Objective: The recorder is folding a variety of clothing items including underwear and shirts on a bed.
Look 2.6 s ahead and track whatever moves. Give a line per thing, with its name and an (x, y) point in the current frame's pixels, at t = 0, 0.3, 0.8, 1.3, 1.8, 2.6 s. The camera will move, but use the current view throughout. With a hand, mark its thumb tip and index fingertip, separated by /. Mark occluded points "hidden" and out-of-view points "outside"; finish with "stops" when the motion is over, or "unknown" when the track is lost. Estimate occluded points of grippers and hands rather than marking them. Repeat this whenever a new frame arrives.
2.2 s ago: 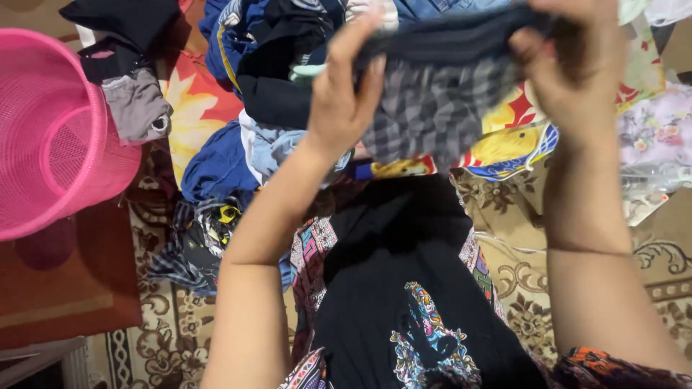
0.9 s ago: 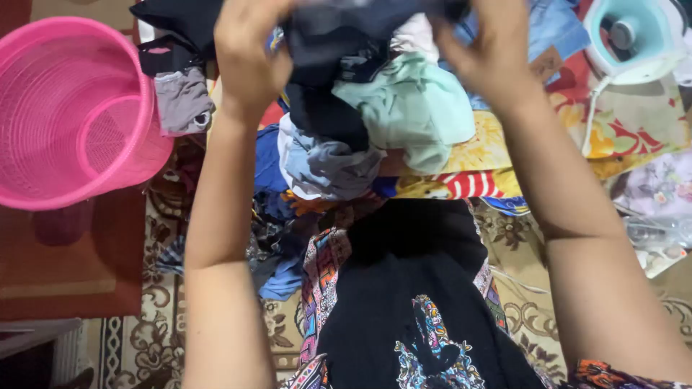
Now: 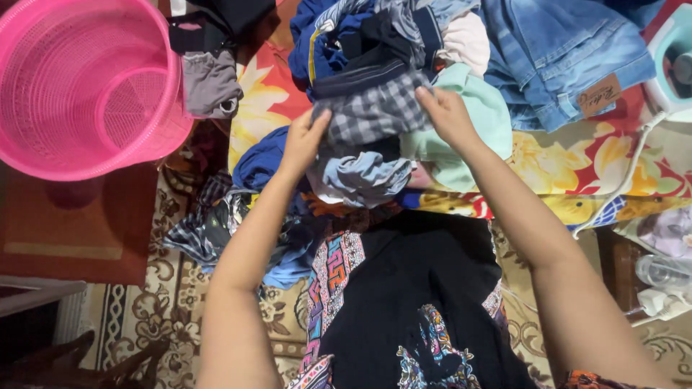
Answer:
gray checkered underwear: (370, 103) (374, 104) (371, 106) (387, 88) (454, 126) (457, 192)
left hand: (326, 125)/(337, 113) (329, 100)/(323, 106) (384, 145)/(362, 91) (383, 116)/(370, 66) (460, 182)/(430, 96) (477, 144)/(457, 122)
right hand: (419, 100)/(419, 113) (427, 92)/(427, 93) (395, 142)/(380, 92) (398, 115)/(387, 78) (477, 192)/(472, 111) (475, 213)/(457, 166)

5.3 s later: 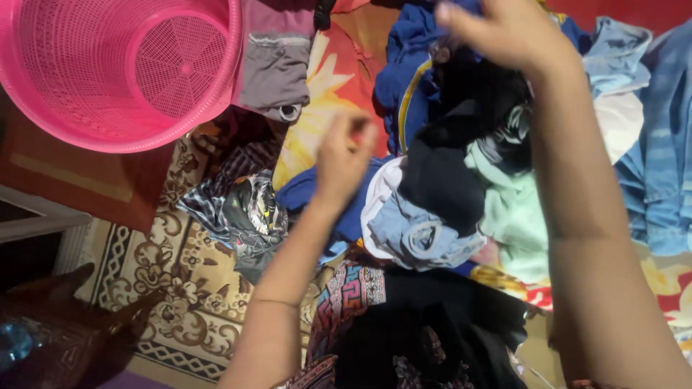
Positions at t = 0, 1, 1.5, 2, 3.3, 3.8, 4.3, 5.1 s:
black bra: (449, 168) (562, 329) (549, 309) (529, 326) (517, 307) (501, 300) (504, 290) (505, 279)
left hand: (376, 128)/(366, 117) (527, 254)/(550, 235) (545, 238)/(573, 210) (520, 378)/(525, 327) (473, 278)/(476, 258) (476, 240)/(491, 251) (522, 256)/(505, 225) (499, 310)/(511, 265)
right hand: (442, 18)/(448, 1) (645, 296)/(687, 301) (556, 348)/(574, 269) (575, 338)/(580, 310) (562, 348)/(562, 319) (589, 307)/(580, 285) (507, 324)/(506, 275) (557, 294)/(560, 250)

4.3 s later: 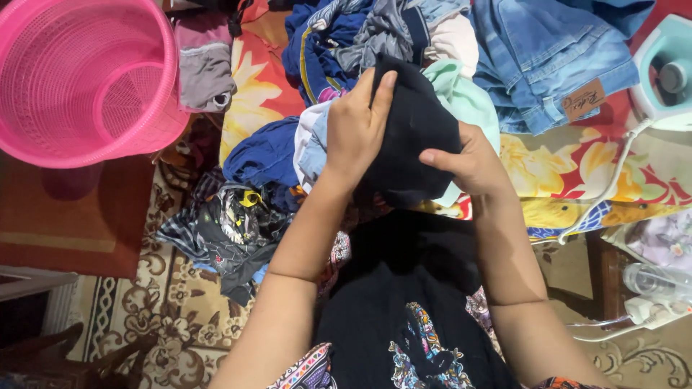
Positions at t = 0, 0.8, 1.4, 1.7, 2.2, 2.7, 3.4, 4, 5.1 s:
black bra: (411, 135) (415, 134) (453, 135) (479, 110) (435, 194) (414, 208) (414, 139) (333, 157) outside
left hand: (391, 75)/(383, 70) (404, 139)/(407, 112) (397, 117)/(401, 121) (404, 135)/(399, 111) (385, 142)/(423, 145) (402, 151)/(422, 152) (398, 166)/(410, 142) (337, 179)/(342, 142) outside
right hand: (422, 160)/(414, 130) (451, 128)/(447, 101) (514, 86)/(507, 71) (557, 70)/(553, 52) (430, 246)/(427, 244) (434, 292)/(440, 282) (486, 146)/(498, 104) (402, 169)/(382, 141) outside

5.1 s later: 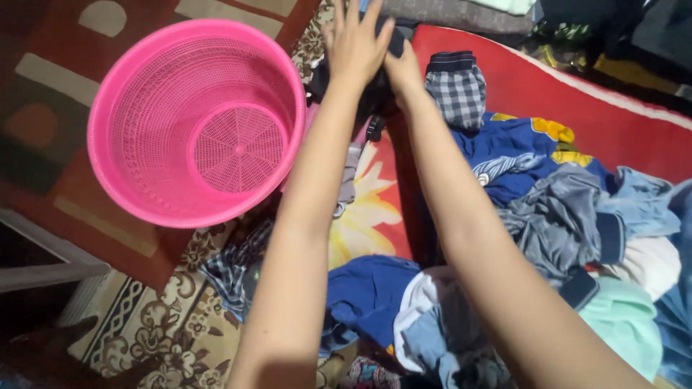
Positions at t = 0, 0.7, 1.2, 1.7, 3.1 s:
black bra: (376, 70) (375, 62) (372, 75) hidden (457, 330)
shiny gray underwear with navy waistband: (557, 227) (557, 227) (557, 227) (557, 227) (632, 324)
left hand: (388, 37)/(370, 11) (383, 73)/(351, 32) (385, 79)/(347, 43) (418, 108)/(382, 84) outside
right hand: (380, 41)/(390, 28) (373, 106)/(375, 99) (390, 115)/(399, 89) (577, 247)/(577, 211) outside

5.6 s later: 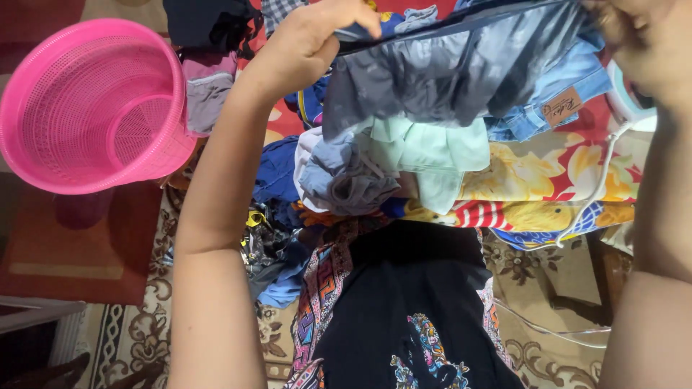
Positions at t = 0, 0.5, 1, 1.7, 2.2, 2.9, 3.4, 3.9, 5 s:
shiny gray underwear with navy waistband: (449, 67) (470, 69) (465, 71) (449, 144) (433, 204) (451, 147) (538, 87) (456, 184) (464, 153)
left hand: (329, 35)/(369, 26) (335, 40)/(386, 28) (339, 50)/(328, 47) (305, 98)/(283, 95) (414, 143)/(430, 145) (399, 90)/(406, 78) (441, 99)/(461, 72) (412, 227)/(416, 220) (457, 181)/(456, 137)

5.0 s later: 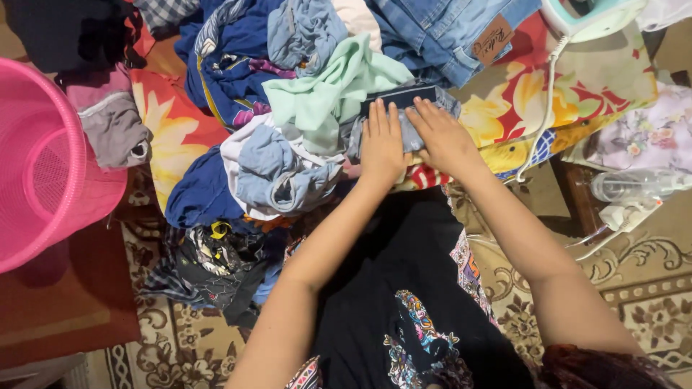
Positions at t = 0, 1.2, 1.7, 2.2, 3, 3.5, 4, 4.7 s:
shiny gray underwear with navy waistband: (402, 119) (486, 108) outside outside outside outside outside outside
left hand: (406, 147)/(390, 103) (527, 162)/(520, 102) (484, 164)/(487, 118) (461, 181)/(462, 143) (470, 177)/(473, 138) (470, 179)/(473, 141) (449, 174)/(451, 139) (448, 186)/(447, 159)
right hand: (421, 151)/(409, 109) (509, 144)/(488, 124) outside outside outside outside unknown

